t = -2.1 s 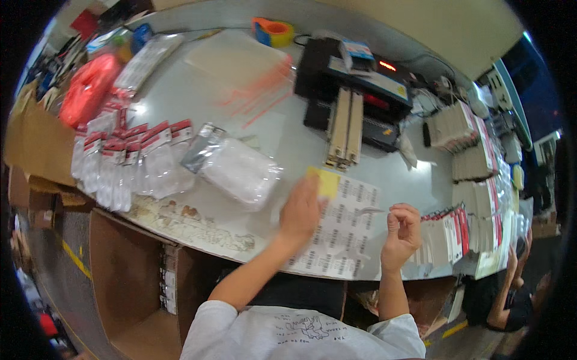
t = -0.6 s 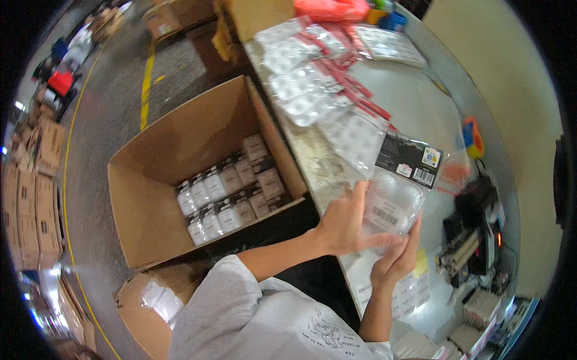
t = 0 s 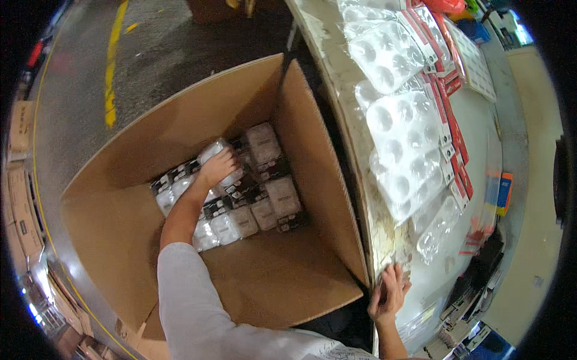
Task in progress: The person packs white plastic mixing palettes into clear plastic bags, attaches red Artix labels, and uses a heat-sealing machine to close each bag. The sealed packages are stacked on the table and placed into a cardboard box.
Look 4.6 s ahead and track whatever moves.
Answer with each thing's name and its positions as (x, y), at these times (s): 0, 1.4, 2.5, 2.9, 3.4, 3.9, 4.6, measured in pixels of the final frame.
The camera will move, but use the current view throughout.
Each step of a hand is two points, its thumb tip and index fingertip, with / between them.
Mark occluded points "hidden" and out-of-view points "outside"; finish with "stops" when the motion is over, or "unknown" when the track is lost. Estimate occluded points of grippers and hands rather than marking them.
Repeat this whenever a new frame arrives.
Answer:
stack of red-labelled palette packs: (419, 153) (416, 215) (411, 259) (409, 261) (404, 280) (402, 292) (414, 309)
left hand: (223, 175)/(234, 167) (423, 222)/(439, 201) (427, 206)/(429, 159) (400, 271)/(415, 234) (406, 305)/(407, 263) (402, 306)/(405, 284) (409, 282)/(403, 259)
right hand: (379, 286)/(385, 274) (417, 258)/(431, 253) (413, 286)/(413, 276) (431, 296)/(431, 288) (410, 311)/(421, 292) (392, 332)/(409, 304) (405, 331)/(414, 314)

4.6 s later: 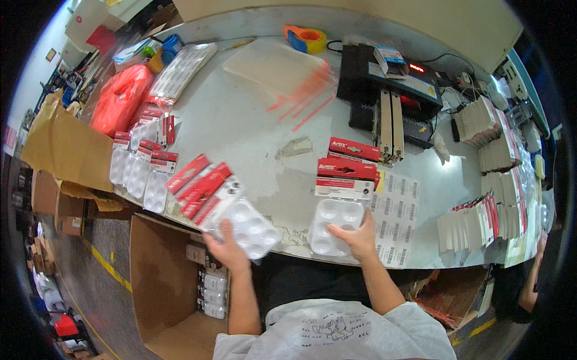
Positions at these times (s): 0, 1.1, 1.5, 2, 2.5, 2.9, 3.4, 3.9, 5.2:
stack of red-labelled palette packs: (343, 200) (306, 199) (322, 199) (324, 197) (344, 197) (344, 211) (336, 220) (310, 213) (264, 202)
small bunch of red-labelled palette packs: (151, 178) (151, 178) (151, 178) (176, 175) (254, 187) (255, 181) (266, 204) hidden hidden
left hand: (229, 216)/(214, 213) (306, 243)/(272, 182) (283, 235)/(267, 192) (182, 191)/(153, 170) (245, 199)/(212, 185) (247, 175)/(216, 165) (263, 222)/(235, 197) (260, 221)/(269, 198) (283, 254)/(280, 216)
right hand: (325, 231)/(343, 203) (311, 246)/(300, 217) (313, 240)/(310, 212) (312, 237)/(311, 213) (324, 247)/(328, 218) (319, 258)/(322, 229) (317, 261)/(321, 230) (317, 269)/(309, 226) (289, 262)/(299, 194)

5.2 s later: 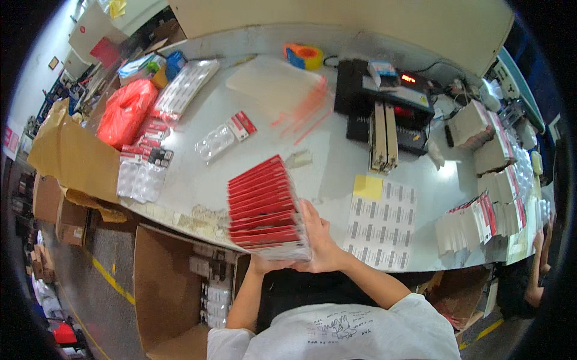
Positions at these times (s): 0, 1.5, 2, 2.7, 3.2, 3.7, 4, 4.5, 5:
stack of red-labelled palette packs: (268, 211) (252, 258) (254, 264) (264, 273) hidden hidden hidden hidden hidden
single red-labelled palette pack: hidden hidden hidden hidden (254, 200) (208, 175) stops
clear plastic bag with red strip: hidden hidden hidden hidden hidden (285, 99) (298, 156) (285, 162) (289, 214)
left hand: (287, 261)/(283, 225) (269, 285)/(274, 250) (272, 286)/(276, 250) unknown
right hand: (292, 268)/(301, 202) (279, 318)/(290, 273) (280, 320)/(293, 274) (294, 290)/(301, 261) (268, 222)/(275, 225) (304, 124)/(305, 111) (302, 167)/(300, 150) (306, 173)/(303, 170) (312, 237)/(309, 231)

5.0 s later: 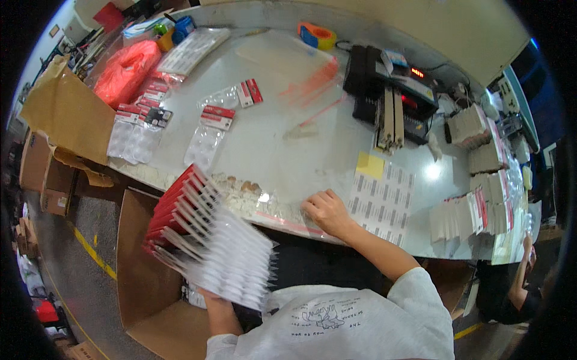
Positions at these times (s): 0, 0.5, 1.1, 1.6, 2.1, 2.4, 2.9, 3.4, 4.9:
stack of red-labelled palette packs: hidden (311, 253) (315, 248) (313, 246) (310, 247) (296, 243) (295, 240) (285, 255) (343, 217)
clear plastic bag with red strip: (288, 184) (314, 189) (305, 184) (306, 183) (308, 176) (285, 181) (287, 195) (294, 224) (398, 175)
right hand: (310, 210)/(308, 204) (326, 204)/(328, 202) (320, 197)/(322, 198) (327, 214)/(325, 212) (321, 225)/(323, 220) (299, 235)/(302, 230) (298, 264)/(287, 257) (316, 266)/(314, 255) (344, 262)/(333, 235)

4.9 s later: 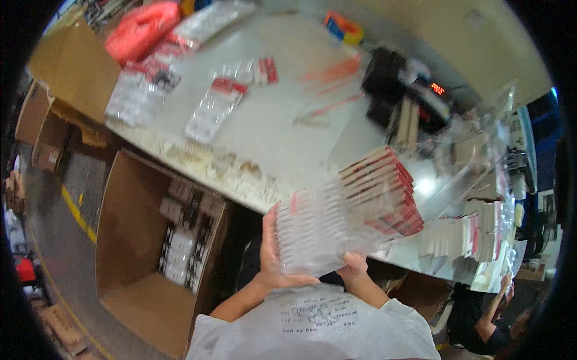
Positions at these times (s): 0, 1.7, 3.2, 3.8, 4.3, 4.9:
stack of red-labelled palette packs: (343, 216) (314, 163) (315, 168) (315, 168) (315, 168) (331, 260)
clear plastic bag with red strip: (406, 184) (307, 167) (305, 180) (305, 184) (299, 182) (323, 256)
left hand: (317, 276)/(273, 210) (300, 207)/(263, 178) (271, 231)/(267, 230) (266, 235)/(261, 237) (271, 236)/(283, 240) (257, 262)/(257, 251)
right hand: (335, 262)/(328, 232) (306, 201)/(296, 195) (288, 248)/(293, 234) (309, 270)/(313, 257) (359, 252)/(351, 246) (405, 235)/(396, 234)

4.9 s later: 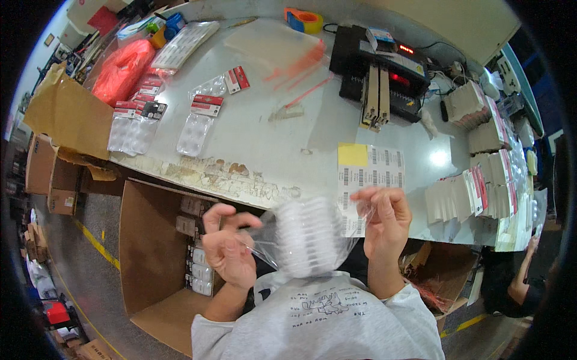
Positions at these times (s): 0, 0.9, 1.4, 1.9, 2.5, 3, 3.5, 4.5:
sheet of barcode stickers: (370, 180) (370, 180) (375, 189) (363, 206) (360, 200) (342, 182) stops
stack of red-labelled palette packs: (308, 236) (297, 240) (272, 144) (269, 144) (269, 144) (270, 142) (274, 133) (184, 231)
clear plastic bag with red strip: (308, 236) (295, 242) (273, 145) (271, 146) (271, 146) (273, 144) (277, 135) (185, 231)
barcode sticker: hidden (381, 151) (381, 151) (381, 151) (399, 153) (295, 113) (274, 127) hidden
left hand: (231, 243)/(236, 236) (280, 252)/(275, 230) (310, 125)/(300, 121) (355, 190)/(354, 160) (358, 178)/(360, 150) (308, 165)/(263, 138) (300, 164)/(282, 133) (193, 244)/(177, 244)
right hand: (382, 199)/(374, 200) (323, 248)/(317, 236) (345, 187)/(344, 174) (377, 174)/(379, 158) (395, 168)/(399, 164) (324, 110)/(324, 110) (288, 120)/(290, 120) (220, 182)/(202, 170)

